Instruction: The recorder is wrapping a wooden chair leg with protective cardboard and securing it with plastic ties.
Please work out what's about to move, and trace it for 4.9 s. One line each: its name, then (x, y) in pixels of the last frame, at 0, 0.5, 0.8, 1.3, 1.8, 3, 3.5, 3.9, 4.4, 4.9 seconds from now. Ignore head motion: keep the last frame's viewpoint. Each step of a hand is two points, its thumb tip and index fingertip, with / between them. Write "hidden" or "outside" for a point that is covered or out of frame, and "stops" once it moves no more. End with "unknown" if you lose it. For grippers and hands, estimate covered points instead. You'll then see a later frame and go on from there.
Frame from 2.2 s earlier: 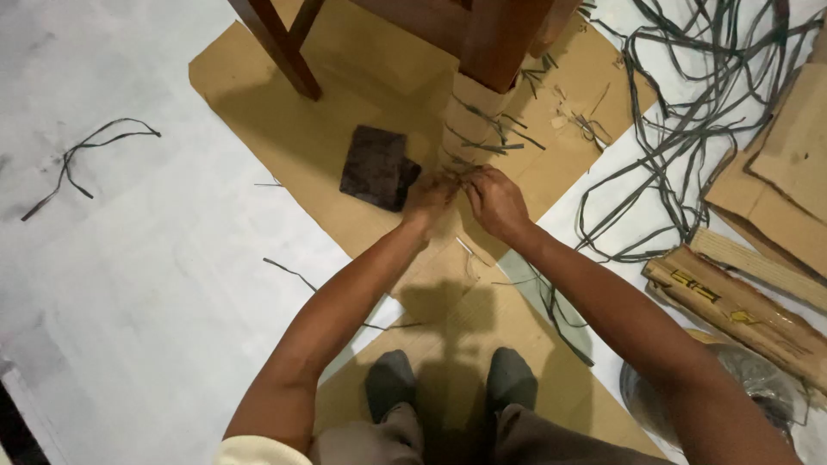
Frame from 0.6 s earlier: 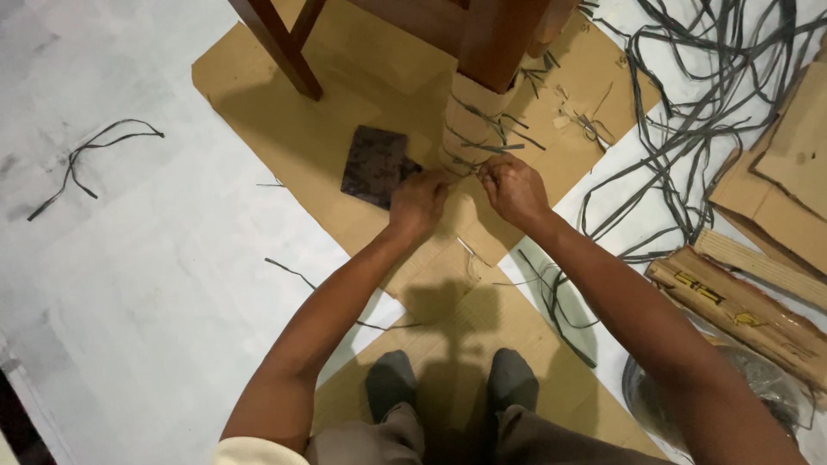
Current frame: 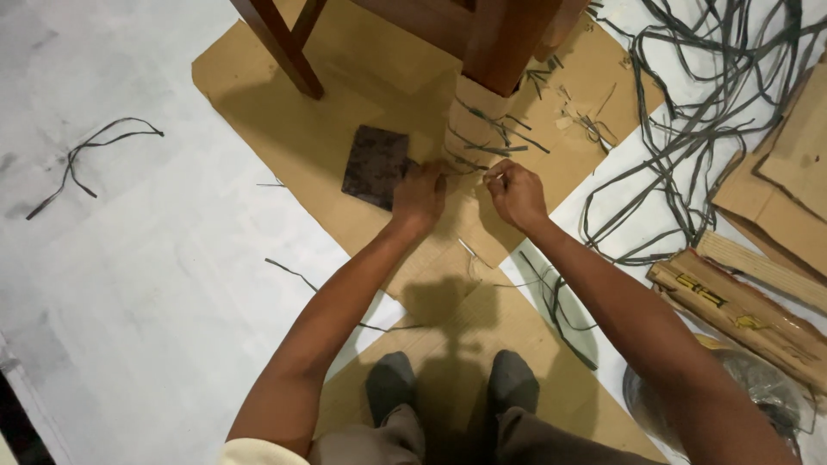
short dark plastic tie: (465, 172) (468, 180) (464, 182) (464, 177) (466, 171) (466, 172) (466, 173) (467, 172) (474, 170) (490, 154)
left hand: (444, 180)/(448, 174) (453, 191)/(459, 188) (456, 190)/(458, 188) (456, 183)/(461, 177) (467, 176)/(461, 172) (458, 178)/(456, 171) (459, 180)/(459, 174) (460, 178)/(453, 172) (465, 170)/(456, 164) (459, 178)/(453, 168)
right hand: (492, 182)/(489, 179) (476, 189)/(475, 179) (471, 187)/(466, 182) (469, 187)/(464, 183) (471, 182)/(468, 186) (472, 184)/(468, 188) (473, 183)/(469, 183) (473, 184)/(473, 181) (488, 185)/(488, 184) (519, 202)/(520, 199)

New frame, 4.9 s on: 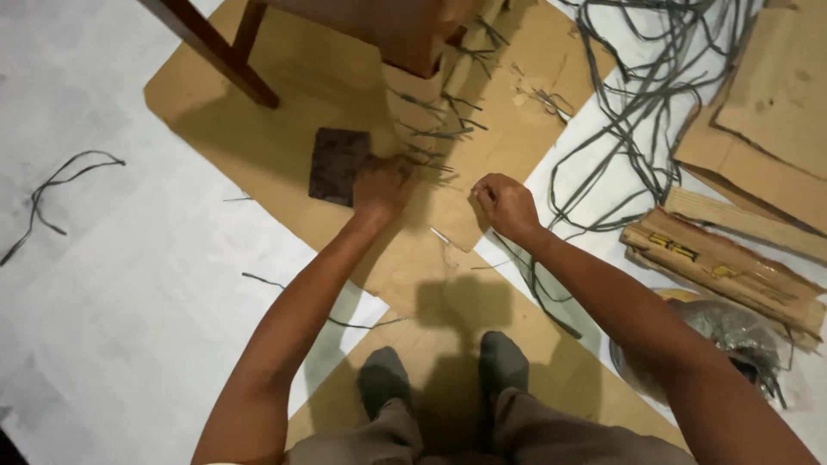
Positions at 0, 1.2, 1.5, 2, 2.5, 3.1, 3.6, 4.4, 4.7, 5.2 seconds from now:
long dark plastic tie: hidden (646, 172) (646, 166) (604, 174) (506, 158) stops
thin dark plastic tie: hidden hidden hidden hidden hidden (667, 166) (667, 169) (679, 177) (675, 173) (571, 162)
left hand: (416, 179)/(409, 170) (464, 245)/(472, 222) (469, 243)/(478, 220) (470, 239)/(480, 213) (475, 221)/(483, 204) (475, 233)/(494, 205) (477, 234)/(496, 202) (473, 236)/(492, 204) (475, 236)/(493, 204) (505, 199)/(526, 171)
right hand: (478, 194)/(478, 190) (636, 182)/(647, 169) (638, 175)/(640, 161) (602, 179)/(599, 153) (548, 191)/(540, 175) (659, 172)/(662, 157) (652, 176)/(663, 175) (685, 183)/(688, 183) (681, 181)/(680, 182) (572, 163)/(566, 158)

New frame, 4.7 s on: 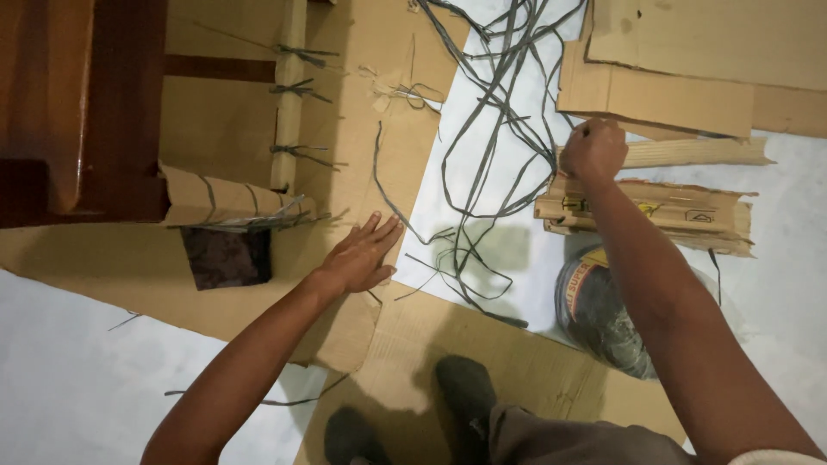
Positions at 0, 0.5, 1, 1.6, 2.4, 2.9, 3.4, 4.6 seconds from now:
thin dark plastic tie: (572, 128) (449, 173) (360, 212) (342, 251) (323, 218) (318, 221) (320, 224) (330, 232)
left hand: (390, 272)/(399, 230) (396, 234)/(406, 199) (330, 235)/(339, 230) (328, 265)/(332, 271) (266, 190)/(272, 180) (280, 214)/(278, 214) (296, 238)/(303, 233) (336, 241)/(335, 237)
right hand: (580, 134)/(580, 134) (449, 174)/(443, 171) (392, 198)/(394, 196) (362, 244)/(367, 244) (339, 185)/(334, 180) (332, 201)/(325, 190) (353, 219)/(346, 220) (329, 231)/(329, 227)

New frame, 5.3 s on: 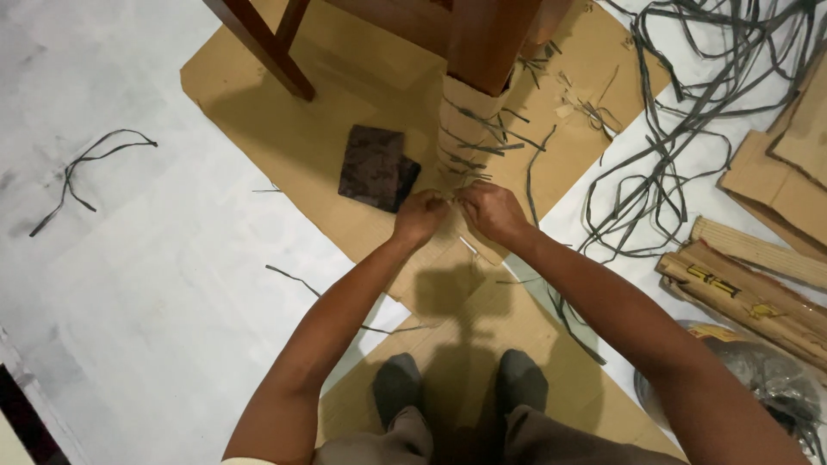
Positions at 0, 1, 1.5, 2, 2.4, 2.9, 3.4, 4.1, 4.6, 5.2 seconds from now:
thin dark plastic tie: (455, 196) (460, 187) (460, 186) (463, 176) (462, 177) (462, 176) (465, 189) (457, 182) stops
left hand: (444, 206)/(445, 203) (455, 193)/(455, 191) (453, 197)/(447, 189) (446, 200)/(449, 190) (434, 200)/(440, 187) (442, 187)/(438, 188) (459, 206)/(465, 203) (448, 194)/(451, 183) stops
right hand: (465, 202)/(458, 199) (466, 187)/(465, 193) (478, 186)/(473, 191) (483, 169)/(491, 174) (489, 169)/(486, 171) (492, 181)/(484, 181) (473, 187)/(477, 192) (456, 192)/(461, 191) (464, 196)/(469, 196) (466, 192)/(467, 195)

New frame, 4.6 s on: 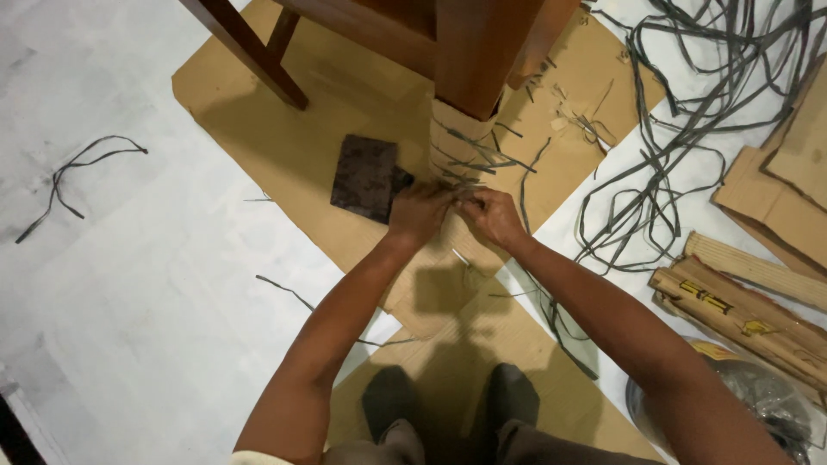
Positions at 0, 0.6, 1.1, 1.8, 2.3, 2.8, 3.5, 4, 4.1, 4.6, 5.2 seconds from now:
left hand: (449, 200)/(455, 197) (449, 199)/(452, 196) (453, 193)/(455, 189) (451, 193)/(451, 188) (452, 194)/(453, 190) (453, 194)/(450, 191) (435, 185)/(436, 181) (431, 174)/(430, 178) (428, 178)/(431, 178) (404, 216)/(397, 174) (398, 211)/(394, 177)
right hand: (463, 206)/(468, 206) (465, 202)/(465, 205) (463, 194)/(465, 189) (466, 196)/(461, 192) (458, 202)/(454, 197) (462, 199)/(457, 197) (478, 193)/(477, 190) (480, 195)/(483, 192) (482, 201)/(485, 199) (496, 213)/(497, 209) (491, 215)/(491, 210)

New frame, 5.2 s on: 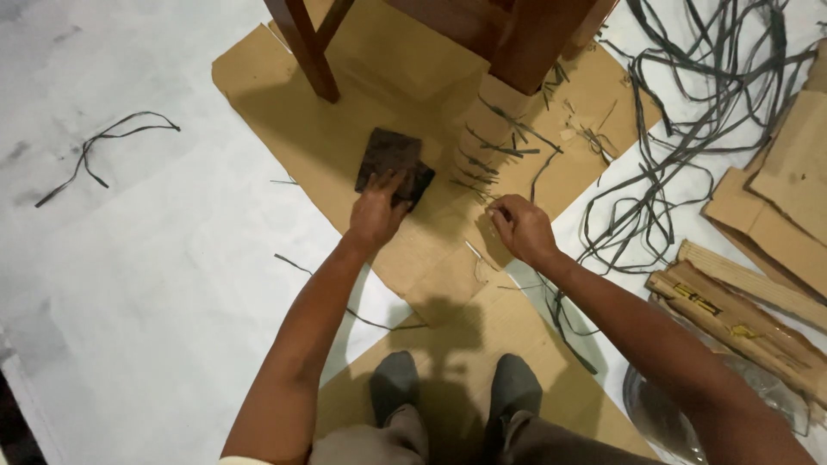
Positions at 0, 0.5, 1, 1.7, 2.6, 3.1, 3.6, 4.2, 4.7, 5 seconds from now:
brown wooden chair: (510, 32) (510, 32) outside outside outside outside (403, 51) (483, 72) (420, 70) (420, 70)
left hand: (406, 207)/(405, 174) (254, 2)/outside outside (247, 38)/(237, 20) outside (320, 80)/(267, 36) (463, 167)/(410, 111) (575, 189)/(580, 127) (502, 275)/(477, 234) (507, 285)/(500, 255)
right hand: (494, 213)/(494, 209) (551, 69)/outside (507, 30)/outside outside unknown

